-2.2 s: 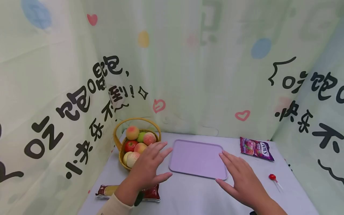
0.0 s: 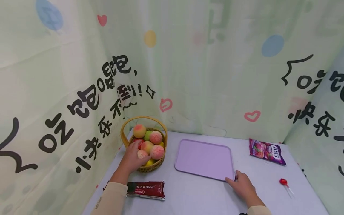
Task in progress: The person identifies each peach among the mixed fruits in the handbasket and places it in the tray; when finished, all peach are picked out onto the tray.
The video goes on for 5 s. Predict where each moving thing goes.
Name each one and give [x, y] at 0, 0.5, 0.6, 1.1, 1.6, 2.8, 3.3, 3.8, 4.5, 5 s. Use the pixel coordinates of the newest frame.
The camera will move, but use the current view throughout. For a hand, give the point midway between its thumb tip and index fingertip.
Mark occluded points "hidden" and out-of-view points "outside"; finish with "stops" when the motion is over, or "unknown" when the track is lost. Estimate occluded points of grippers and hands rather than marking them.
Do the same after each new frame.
pale cream and pink peach: [142, 156] [142, 156] [142, 157] [143, 157] [142, 156] [139, 146] [146, 141] [160, 138] [173, 137] [180, 139]
left hand: [152, 147] [151, 152] [150, 153] [151, 155] [151, 155] [148, 144] [155, 140] [170, 137] [182, 136] [189, 137]

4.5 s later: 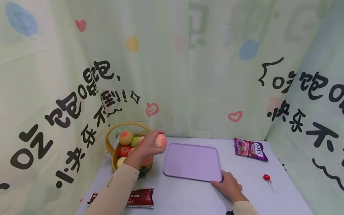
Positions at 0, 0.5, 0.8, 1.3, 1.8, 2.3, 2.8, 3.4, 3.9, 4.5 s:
pale cream and pink peach: [161, 141] [168, 143] [171, 143] [174, 146] [176, 148] [178, 152] [177, 150] [176, 148] stops
left hand: [170, 140] [177, 140] [179, 141] [182, 143] [185, 146] [185, 150] [184, 147] [183, 144] [185, 142] [181, 139]

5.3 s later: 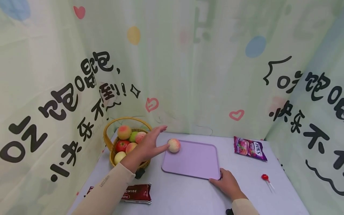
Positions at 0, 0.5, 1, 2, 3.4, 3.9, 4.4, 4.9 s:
left hand: [173, 135] [158, 133] [150, 137] [152, 148] [155, 153] [154, 151] [152, 148] [151, 147]

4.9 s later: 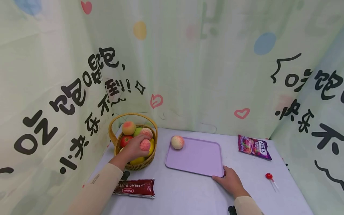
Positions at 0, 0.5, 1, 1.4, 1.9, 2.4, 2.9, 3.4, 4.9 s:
pink and cream peach: [145, 145] [149, 144] [157, 146] [166, 148] [175, 150] [185, 148] [189, 146] [193, 146] [195, 147]
left hand: [155, 144] [160, 143] [168, 145] [176, 147] [185, 149] [194, 147] [198, 144] [202, 144] [203, 147]

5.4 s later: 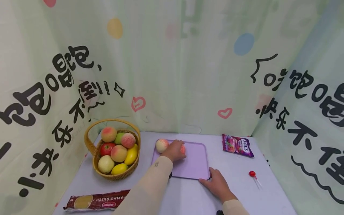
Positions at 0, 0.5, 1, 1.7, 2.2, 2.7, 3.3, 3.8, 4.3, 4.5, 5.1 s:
left hand: [189, 149] [189, 148] [188, 149] [189, 150] [196, 159] [194, 159] [180, 150] [165, 142] [151, 136] [146, 135] [138, 136]

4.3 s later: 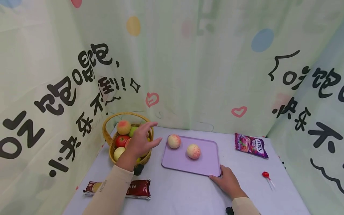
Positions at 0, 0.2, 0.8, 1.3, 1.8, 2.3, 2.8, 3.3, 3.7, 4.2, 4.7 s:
left hand: [164, 131] [159, 130] [152, 130] [151, 131] [150, 131] [151, 131] [153, 131] [152, 131] [152, 131] stops

